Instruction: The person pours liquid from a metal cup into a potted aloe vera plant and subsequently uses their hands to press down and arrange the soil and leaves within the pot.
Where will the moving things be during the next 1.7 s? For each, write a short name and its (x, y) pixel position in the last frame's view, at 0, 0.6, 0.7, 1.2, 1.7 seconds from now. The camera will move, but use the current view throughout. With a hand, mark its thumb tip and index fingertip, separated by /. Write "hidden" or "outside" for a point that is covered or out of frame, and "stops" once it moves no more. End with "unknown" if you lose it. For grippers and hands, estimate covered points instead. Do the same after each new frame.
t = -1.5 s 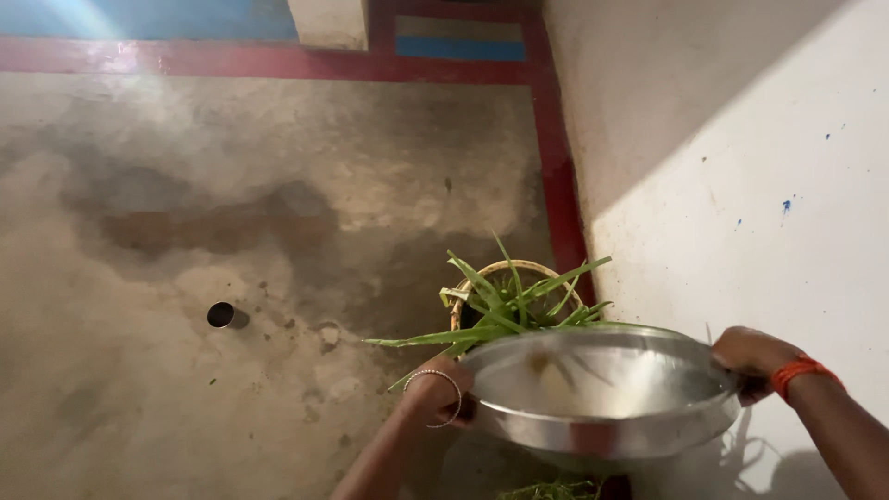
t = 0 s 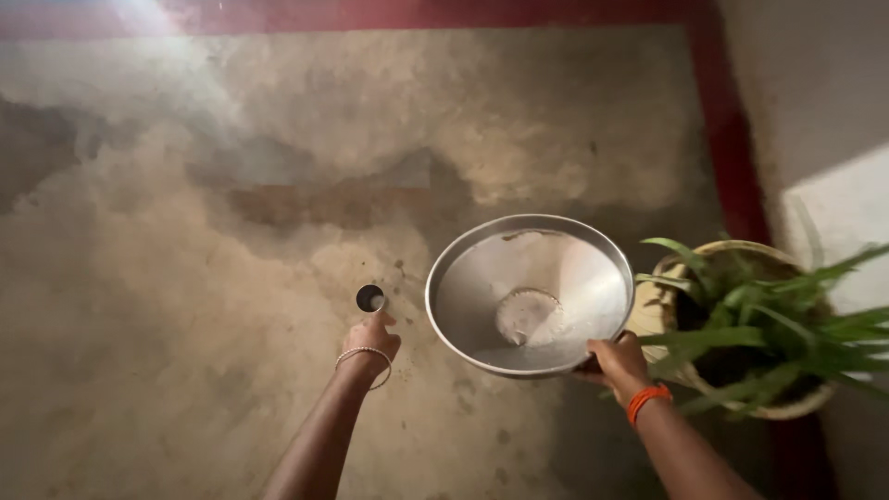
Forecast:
large steel basin: (529, 296) (478, 283) (470, 284) (462, 296) (455, 297)
small metal cup: (371, 299) (371, 299) (371, 299) (364, 282) (433, 295)
left hand: (391, 338)/(389, 320) (386, 336)/(371, 284) (383, 335)/(368, 295) (370, 299)/(365, 294) (434, 310)/(429, 304)
right hand: (586, 343)/(594, 338) (519, 337)/(533, 328) (514, 336)/(527, 325) (506, 340)/(525, 327) (496, 336)/(522, 315)

